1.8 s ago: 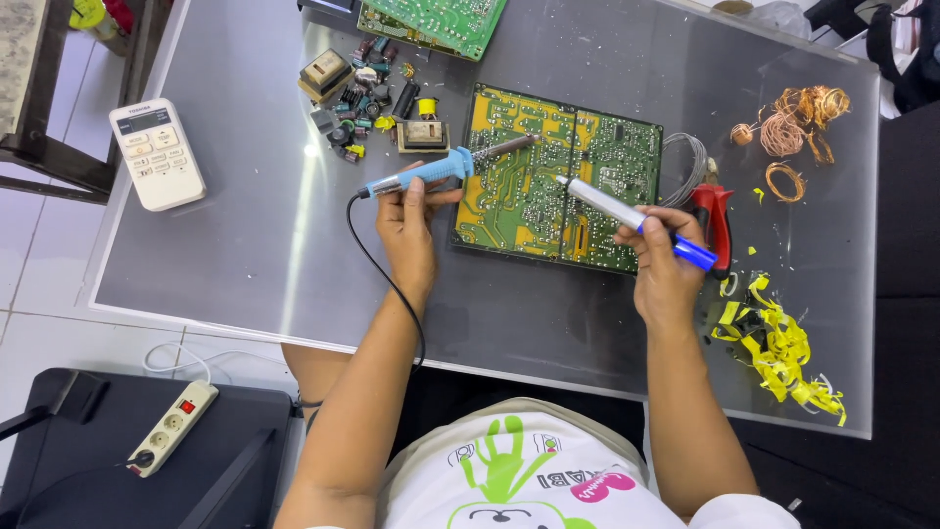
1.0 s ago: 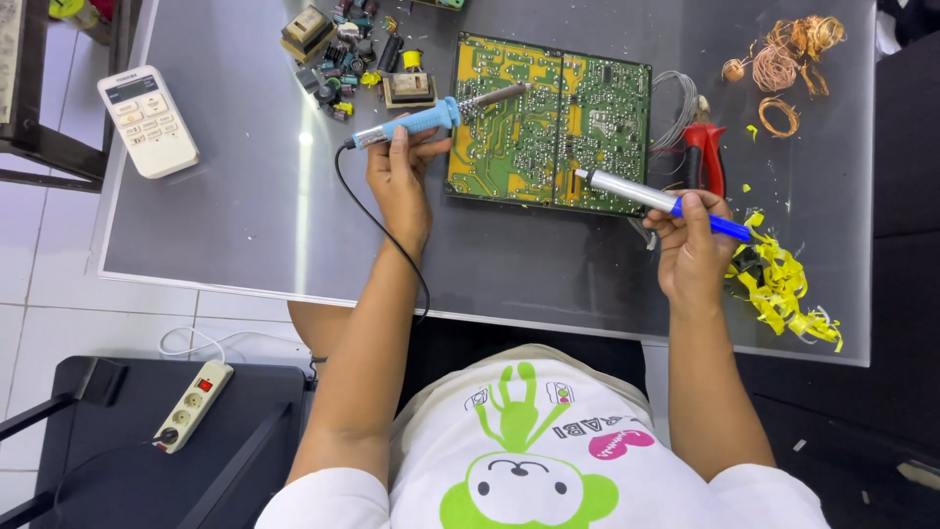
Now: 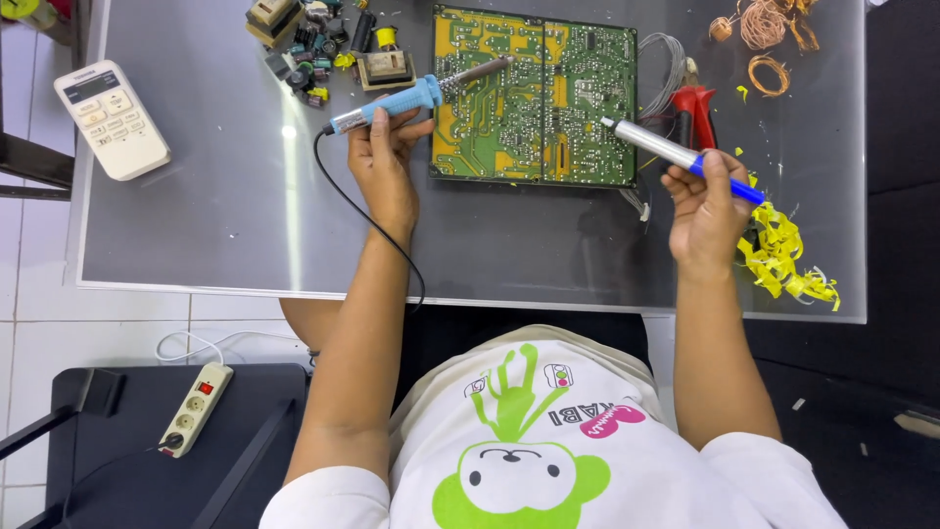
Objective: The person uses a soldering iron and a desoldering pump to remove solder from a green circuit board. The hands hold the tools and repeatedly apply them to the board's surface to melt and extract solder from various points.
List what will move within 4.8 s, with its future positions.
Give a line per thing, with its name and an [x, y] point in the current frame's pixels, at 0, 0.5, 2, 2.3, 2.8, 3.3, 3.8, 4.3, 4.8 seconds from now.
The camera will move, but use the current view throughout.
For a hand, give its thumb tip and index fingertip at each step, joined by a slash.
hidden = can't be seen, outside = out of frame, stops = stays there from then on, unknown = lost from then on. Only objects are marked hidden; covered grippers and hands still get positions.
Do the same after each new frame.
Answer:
light blue soldering iron: [419, 96] [420, 95] [420, 98] [415, 93] [407, 91] [405, 90] stops
silver and blue desoldering pump: [684, 159] [688, 177] [657, 57] [619, 74] [590, 78] [592, 80] [566, 66] [555, 67] [575, 65]
left hand: [380, 108]/[388, 111] [378, 108]/[387, 111] [386, 116]/[389, 104] [377, 114]/[381, 102] [370, 113]/[374, 104] [369, 115]/[372, 106] [367, 115]/[371, 107] [363, 115]/[360, 106] [369, 113]/[368, 105]
right hand: [711, 154]/[709, 153] [723, 165]/[718, 169] [663, 38]/[663, 38] [625, 57]/[619, 59] [600, 57]/[593, 63] [602, 55]/[591, 64] [576, 45]/[569, 53] [563, 44]/[557, 52] [585, 44]/[580, 52]

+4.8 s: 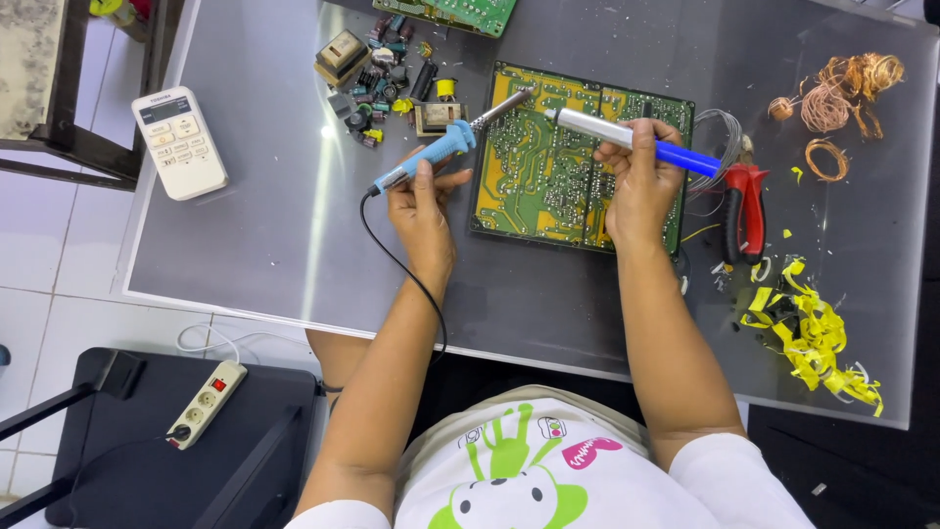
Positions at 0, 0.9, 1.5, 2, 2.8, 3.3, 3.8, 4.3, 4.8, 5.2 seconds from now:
light blue soldering iron: [454, 141] [480, 160] [481, 157] [480, 155] [478, 156] [477, 154] [471, 146] [469, 145] [479, 156] [480, 157]
silver and blue desoldering pump: [633, 140] [692, 194] [699, 180] [713, 176] [687, 143] [676, 129] [691, 147] [712, 183] [723, 203] [738, 229]
left hand: [423, 163]/[422, 153] [436, 166]/[447, 160] [440, 164]/[448, 152] [440, 165]/[445, 151] [437, 166]/[439, 153] [437, 166]/[441, 154] [432, 165]/[433, 151] [432, 165]/[432, 154] [433, 163]/[441, 154] [435, 164]/[443, 154]
right hand: [647, 122]/[640, 127] [712, 176]/[699, 182] [717, 166]/[706, 169] [732, 164]/[723, 165] [699, 128]/[704, 128] [685, 116]/[688, 117] [705, 134]/[706, 134] [724, 174]/[730, 170] [744, 198]/[742, 194] [766, 218]/[752, 218]

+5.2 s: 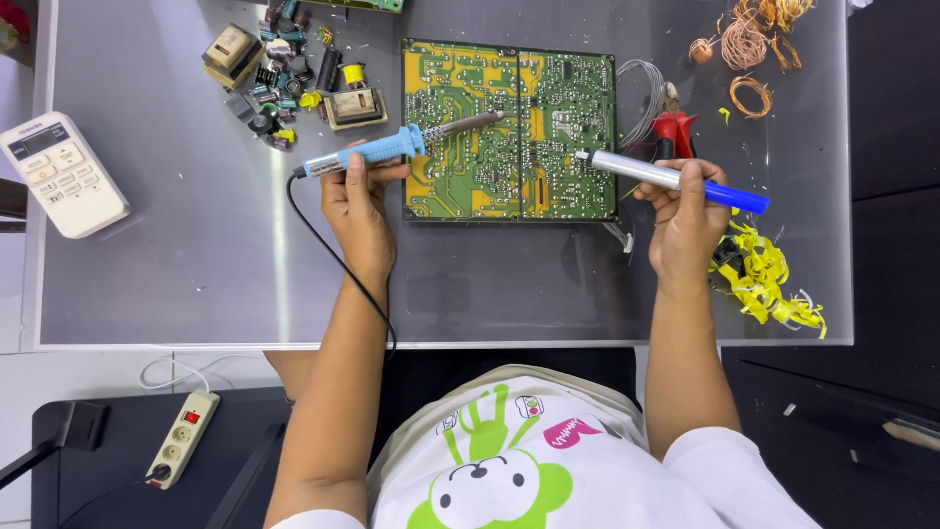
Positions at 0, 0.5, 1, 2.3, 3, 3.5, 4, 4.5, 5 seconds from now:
silver and blue desoldering pump: [671, 179] [698, 206] [704, 209] [675, 195] [660, 175] [672, 156] [672, 133] [647, 58] [670, 97]
right hand: [696, 164]/[683, 166] [727, 184]/[710, 195] [734, 189]/[714, 199] [707, 176]/[693, 180] [681, 152]/[672, 161] [701, 141]/[687, 146] [664, 119]/[690, 108] [680, 25]/outside [732, 70]/[686, 75]

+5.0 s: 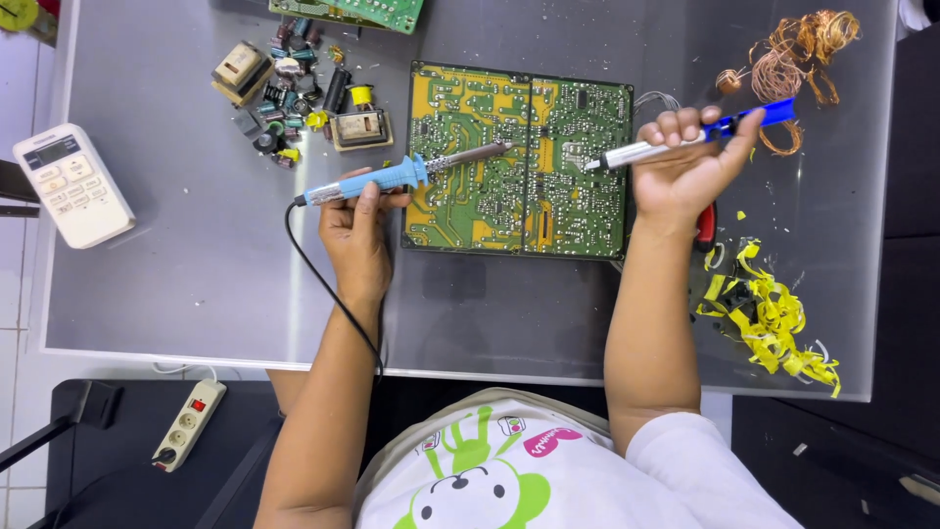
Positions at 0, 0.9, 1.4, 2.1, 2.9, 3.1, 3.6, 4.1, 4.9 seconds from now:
silver and blue desoldering pump: [690, 137] [671, 117] [620, 80] [676, 108] [743, 138] [712, 124] [639, 103] [638, 100] [663, 105]
right hand: [758, 114]/[708, 115] [693, 109]/[661, 106] [594, 84]/[603, 55] [691, 91]/[679, 79] [795, 113]/[747, 122] [755, 100]/[715, 106] [666, 78]/[631, 90] [663, 78]/[624, 88] [670, 84]/[656, 73]

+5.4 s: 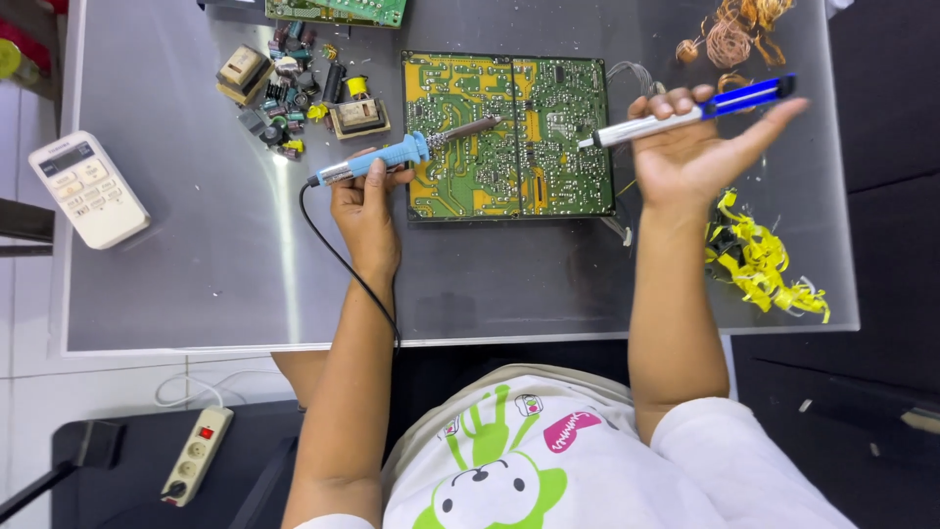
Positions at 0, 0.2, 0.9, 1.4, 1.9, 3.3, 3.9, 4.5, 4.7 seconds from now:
silver and blue desoldering pump: [687, 115] [728, 141] [642, 80] [606, 61] [620, 71] [632, 71] [581, 66] [653, 112] [707, 132]
right hand: [802, 109]/[704, 105] [845, 140]/[734, 146] [655, 60]/[630, 70] [612, 41]/[586, 52] [629, 43]/[616, 40] [656, 46]/[621, 62] [573, 45]/[568, 39] [685, 93]/[667, 78] [806, 139]/[715, 124]

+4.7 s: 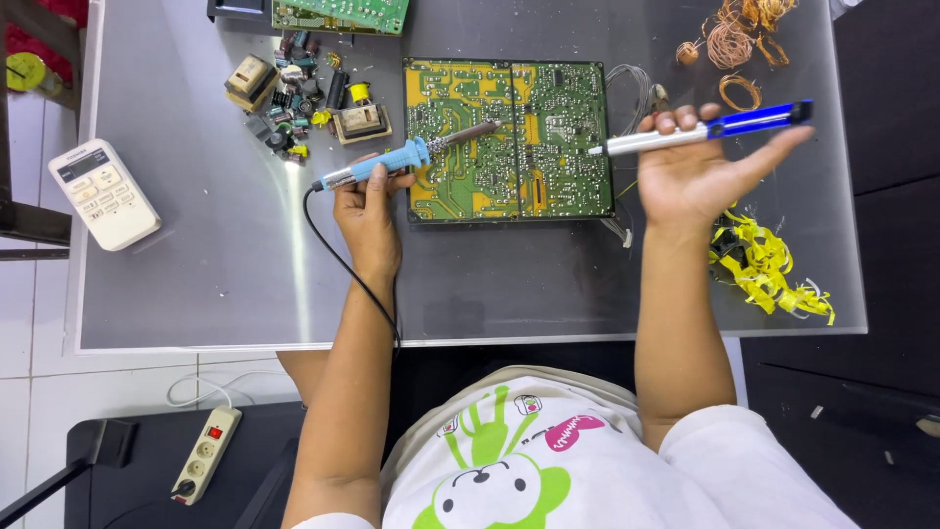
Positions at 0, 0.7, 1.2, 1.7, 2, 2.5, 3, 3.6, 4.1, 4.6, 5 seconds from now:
silver and blue desoldering pump: [702, 132] [650, 97] [610, 82] [597, 64] [597, 81] [691, 112] [698, 104] [606, 69] [588, 64] [548, 50] [603, 74]
right hand: [799, 137]/[710, 124] [663, 84]/[641, 91] [620, 68]/[597, 80] [578, 66]/[576, 56] [578, 82]/[576, 75] [798, 113]/[688, 113] [734, 89]/[697, 98] [625, 50]/[596, 59] [603, 47]/[574, 57] [531, 54]/[524, 50] [664, 59]/[589, 65]

